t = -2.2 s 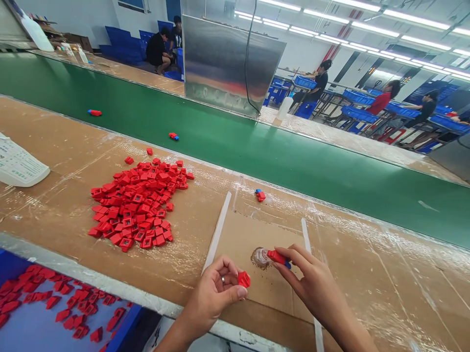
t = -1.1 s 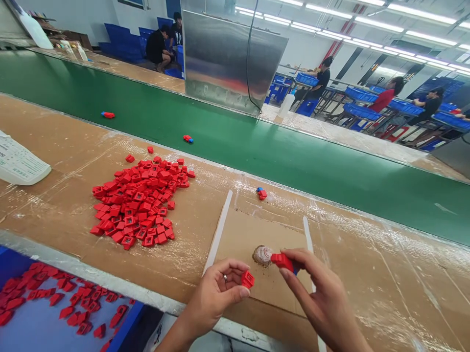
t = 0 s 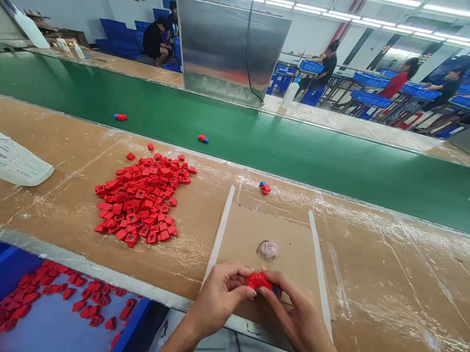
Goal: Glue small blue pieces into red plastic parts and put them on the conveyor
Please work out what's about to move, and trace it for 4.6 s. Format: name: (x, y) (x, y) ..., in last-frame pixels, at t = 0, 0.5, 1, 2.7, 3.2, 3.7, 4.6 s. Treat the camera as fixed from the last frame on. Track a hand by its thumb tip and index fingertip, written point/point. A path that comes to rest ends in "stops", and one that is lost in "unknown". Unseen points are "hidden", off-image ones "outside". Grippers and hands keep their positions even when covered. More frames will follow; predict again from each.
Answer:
red and blue plastic toy part: (203, 139) (203, 139) (203, 139) (203, 139) (233, 157) (284, 187) (289, 249)
left hand: (259, 292)/(260, 282) (265, 302)/(267, 281) (266, 298)/(253, 303) (178, 215)/(181, 220) unknown
right hand: (264, 288)/(259, 280) (274, 298)/(270, 290) (275, 299)/(267, 292) (314, 181)/(311, 184) (233, 150)/(235, 148) (281, 194)/(278, 194) (289, 253)/(280, 246)

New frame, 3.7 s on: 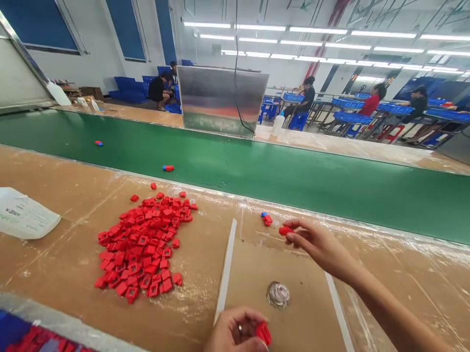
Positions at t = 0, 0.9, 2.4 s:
red and blue plastic toy part: (286, 232) (302, 309) (276, 350)
right hand: (286, 232)/(283, 230) (306, 305)/(295, 295) outside/(275, 331)

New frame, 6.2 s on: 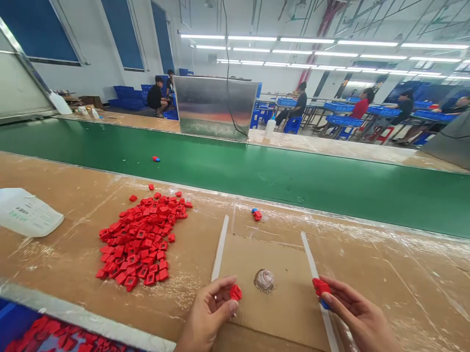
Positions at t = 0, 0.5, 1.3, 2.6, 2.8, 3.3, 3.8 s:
red and blue plastic toy part: (322, 290) (280, 278) (266, 281) (248, 309) stops
small red hollow plastic cap: (235, 292) (242, 305) (243, 307) (247, 313) stops
left hand: (238, 302)/(237, 280) (245, 313)/(245, 295) (247, 314)/(248, 297) (249, 323)/(250, 300) (250, 324)/(253, 302) (250, 322)/(254, 302) (248, 321)/(255, 310)
right hand: (324, 292)/(318, 279) (285, 281)/(282, 275) (279, 284)/(277, 280) (264, 318)/(262, 304) (263, 318)/(261, 304) (261, 321)/(259, 312) (259, 325)/(251, 321)

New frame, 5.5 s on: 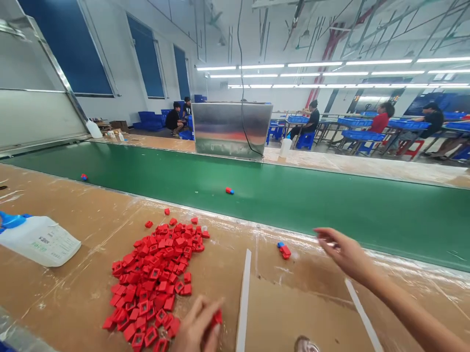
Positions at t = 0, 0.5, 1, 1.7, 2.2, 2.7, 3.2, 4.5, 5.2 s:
red and blue plastic toy part: (229, 191) hidden hidden outside outside outside hidden outside outside
small red hollow plastic cap: (217, 318) hidden hidden outside outside outside outside outside outside
right hand: (322, 240)/(315, 235) (232, 201)/(230, 196) (279, 221)/(272, 220) outside outside outside outside outside outside

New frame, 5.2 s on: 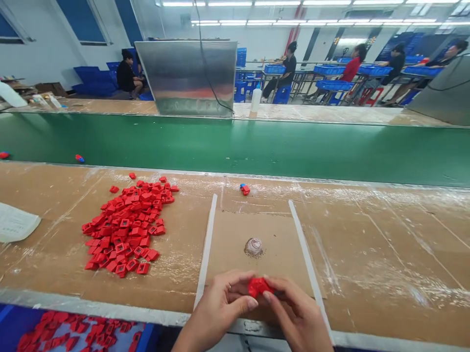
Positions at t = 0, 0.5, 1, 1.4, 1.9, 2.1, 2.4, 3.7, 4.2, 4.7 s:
red and blue plastic toy part: (245, 189) (245, 189) (245, 189) (241, 194) (247, 196) (255, 200) (273, 237) (262, 249) (265, 250) (246, 278)
small red hollow plastic cap: hidden (151, 259) (194, 250) (205, 266) (205, 272) (204, 270) (210, 272) (229, 281) stops
left hand: (257, 300)/(257, 275) (151, 258)/(152, 251) (193, 252)/(197, 243) (203, 266)/(207, 257) (198, 278)/(205, 259) (201, 277)/(204, 261) (210, 279)/(210, 264) (232, 291)/(233, 274) (231, 288)/(233, 272) (235, 288)/(238, 270)

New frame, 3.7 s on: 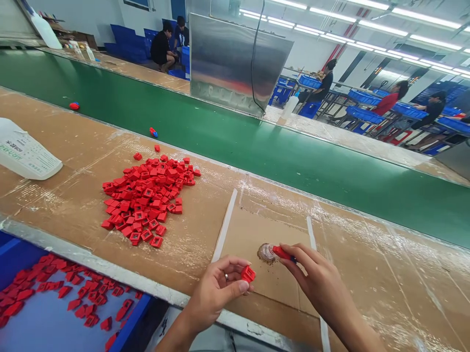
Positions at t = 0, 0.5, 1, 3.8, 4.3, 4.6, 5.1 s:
red and blue plastic toy part: (283, 253) (291, 255) (265, 277) hidden hidden hidden hidden
red and blue plastic toy part: (154, 132) (154, 132) (154, 132) (154, 132) (199, 125) (296, 143) (318, 238)
right hand: (286, 258)/(280, 250) (291, 263)/(289, 252) (267, 284)/(265, 270) (207, 159)/(210, 155) (211, 157)/(214, 156) (271, 178)/(275, 185) (302, 248)/(294, 241)

